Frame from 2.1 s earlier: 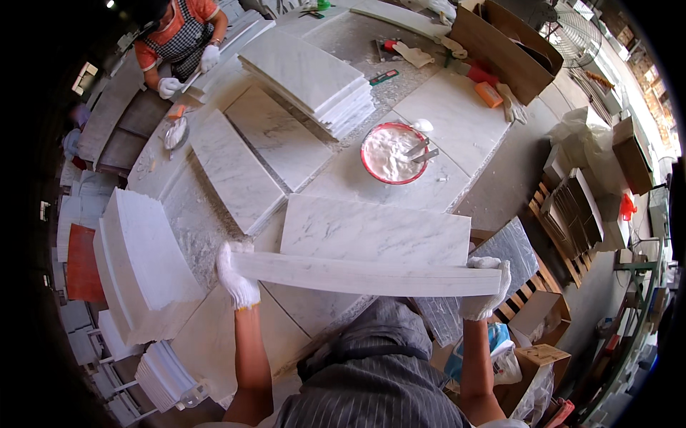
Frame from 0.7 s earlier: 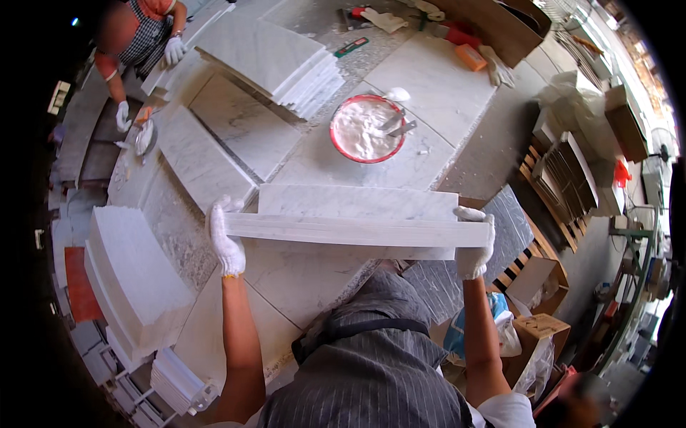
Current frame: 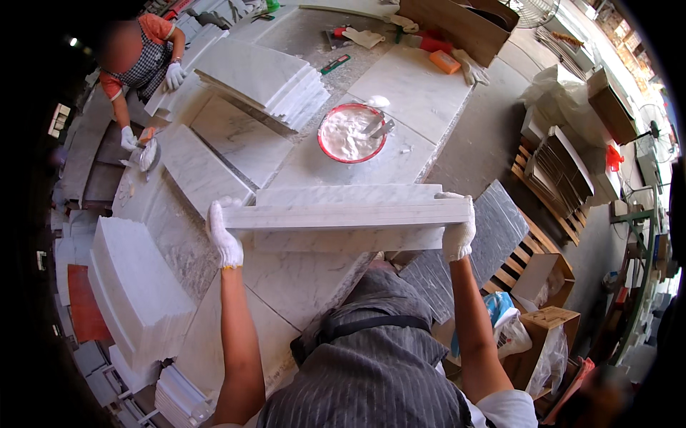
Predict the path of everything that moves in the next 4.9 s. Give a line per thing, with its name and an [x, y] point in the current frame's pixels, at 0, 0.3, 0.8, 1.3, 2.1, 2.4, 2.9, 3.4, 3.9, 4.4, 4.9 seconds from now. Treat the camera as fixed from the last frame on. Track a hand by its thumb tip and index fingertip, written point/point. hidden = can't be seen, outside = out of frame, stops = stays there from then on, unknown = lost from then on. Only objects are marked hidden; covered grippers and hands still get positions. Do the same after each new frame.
stack of long white marble slabs: [347, 217] [344, 216] [343, 214] [334, 214] [337, 216] [339, 216] [344, 215] [337, 215] [332, 216] stops
left hand: [214, 205]/[228, 201] [216, 202]/[228, 200] [218, 202]/[231, 202] [209, 215]/[218, 201] [227, 228]/[220, 220] [225, 226]/[218, 219] [222, 226]/[218, 219] [227, 226]/[219, 219] stops
right hand: [471, 202]/[448, 198] [472, 202]/[451, 195] [481, 204]/[458, 196] [477, 202]/[455, 194] [459, 207]/[458, 194] [472, 204]/[455, 196] [480, 203]/[452, 195] [488, 204]/[461, 188] [480, 201]/[462, 185] [473, 200]/[460, 188] [472, 200]/[459, 189]

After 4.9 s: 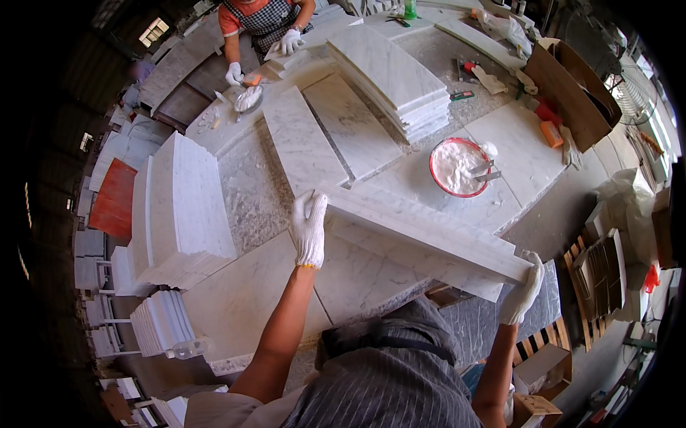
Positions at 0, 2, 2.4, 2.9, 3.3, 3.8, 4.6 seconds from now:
left hand: [322, 197]/[315, 193] [335, 216]/[324, 204] [381, 242]/[381, 220] [384, 243]/[384, 219] [383, 245]/[384, 220] [379, 251]/[383, 227] [378, 251]/[384, 236]
right hand: [539, 268]/[530, 254] [537, 270]/[527, 259] [533, 267]/[527, 256] [480, 251]/[487, 244] [478, 250]/[483, 247] [485, 241]/[484, 230] [482, 256]/[472, 247]

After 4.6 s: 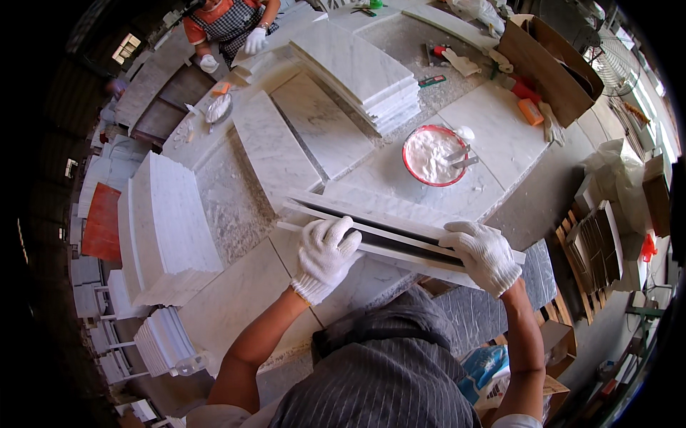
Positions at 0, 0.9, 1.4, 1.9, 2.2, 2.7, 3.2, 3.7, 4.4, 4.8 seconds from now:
long white marble slab: [392, 255] [389, 268] [342, 298] [390, 157] [414, 195] [412, 211] hidden hidden hidden hidden
long white marble slab: [399, 239] [393, 234] [395, 236] [393, 238] [402, 241] [403, 242] [401, 240] [392, 259] [329, 277] [393, 150]
left hand: [355, 252]/[358, 237] [381, 273]/[385, 266] [272, 304]/[266, 283] [342, 165]/[340, 144] [389, 195]/[390, 177] [392, 215]/[391, 200] [382, 249]/[397, 228] [381, 263]/[386, 254] [266, 280]/[263, 264] [341, 157]/[333, 137]
right hand: [462, 248]/[450, 241] [450, 256]/[449, 239] [452, 260]/[447, 240] [448, 259]/[445, 239] [447, 262]/[440, 235] [443, 258]/[454, 211] [444, 258]/[452, 222] [442, 258]/[454, 219] [449, 250]/[451, 228] [445, 251]/[450, 224]

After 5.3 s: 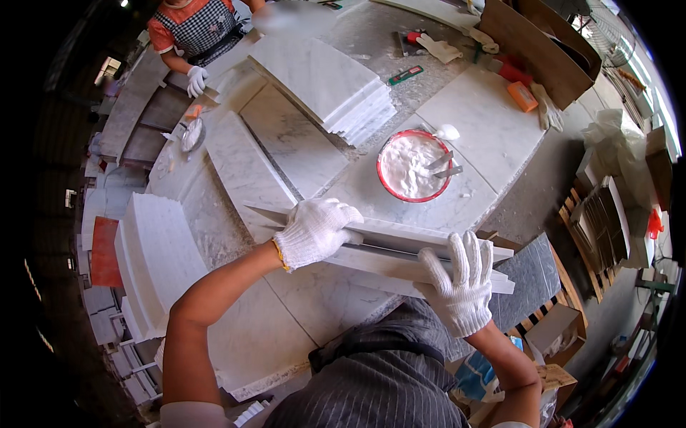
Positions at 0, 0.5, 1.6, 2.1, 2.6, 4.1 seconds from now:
stack of long white marble slabs: [382, 266] [371, 252] [377, 258] [376, 256] [379, 257] [387, 255]
left hand: [358, 238]/[355, 222] [345, 261]/[346, 231] [254, 214]/[262, 216] [235, 224]/[265, 199] [236, 220]/[265, 206] [259, 216]/[281, 203]
right hand: [423, 287]/[424, 255] [422, 282]/[434, 250] [525, 253]/[504, 233] [523, 252]/[502, 231] [523, 262]/[502, 239] [527, 269]/[509, 251]

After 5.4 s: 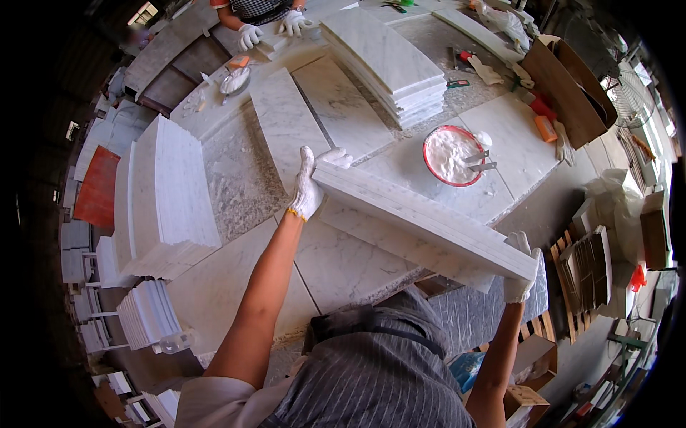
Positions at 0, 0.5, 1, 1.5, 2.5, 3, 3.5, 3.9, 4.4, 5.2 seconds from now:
left hand: [302, 147]/[342, 151] [307, 149]/[344, 155] [297, 158]/[321, 166] [293, 155]/[315, 172] [294, 156]/[322, 162] [307, 155]/[331, 162] [307, 154]/[329, 154] [314, 159]/[332, 155] [307, 154]/[328, 146] [307, 153]/[319, 163]
right hand: [538, 250]/[518, 233] [531, 248]/[509, 237] [532, 265]/[516, 253] [534, 267]/[518, 262] [419, 213]/[446, 180] [428, 271]/[454, 220] [508, 269]/[528, 248] [545, 269]/[543, 242] [531, 253]/[515, 235] [535, 290]/[538, 248]

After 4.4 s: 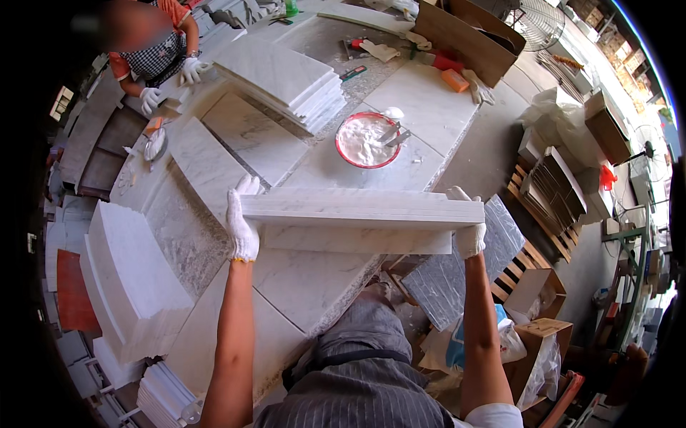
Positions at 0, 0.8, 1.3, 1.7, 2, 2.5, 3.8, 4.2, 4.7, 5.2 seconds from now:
left hand: [229, 191]/[247, 176] [231, 190]/[245, 195] [225, 194]/[239, 199] [240, 193]/[239, 186] [389, 260]/[384, 224] [355, 332]/[355, 318] [264, 222]/[254, 203] [295, 220]/[283, 200] [317, 238]/[308, 214] [353, 317]/[354, 298]
right hand: [479, 200]/[456, 190] [492, 232]/[483, 192] [442, 238]/[453, 211] [445, 236]/[457, 210] [449, 233]/[462, 206] [454, 219]/[465, 199] [453, 218]/[462, 200] stops

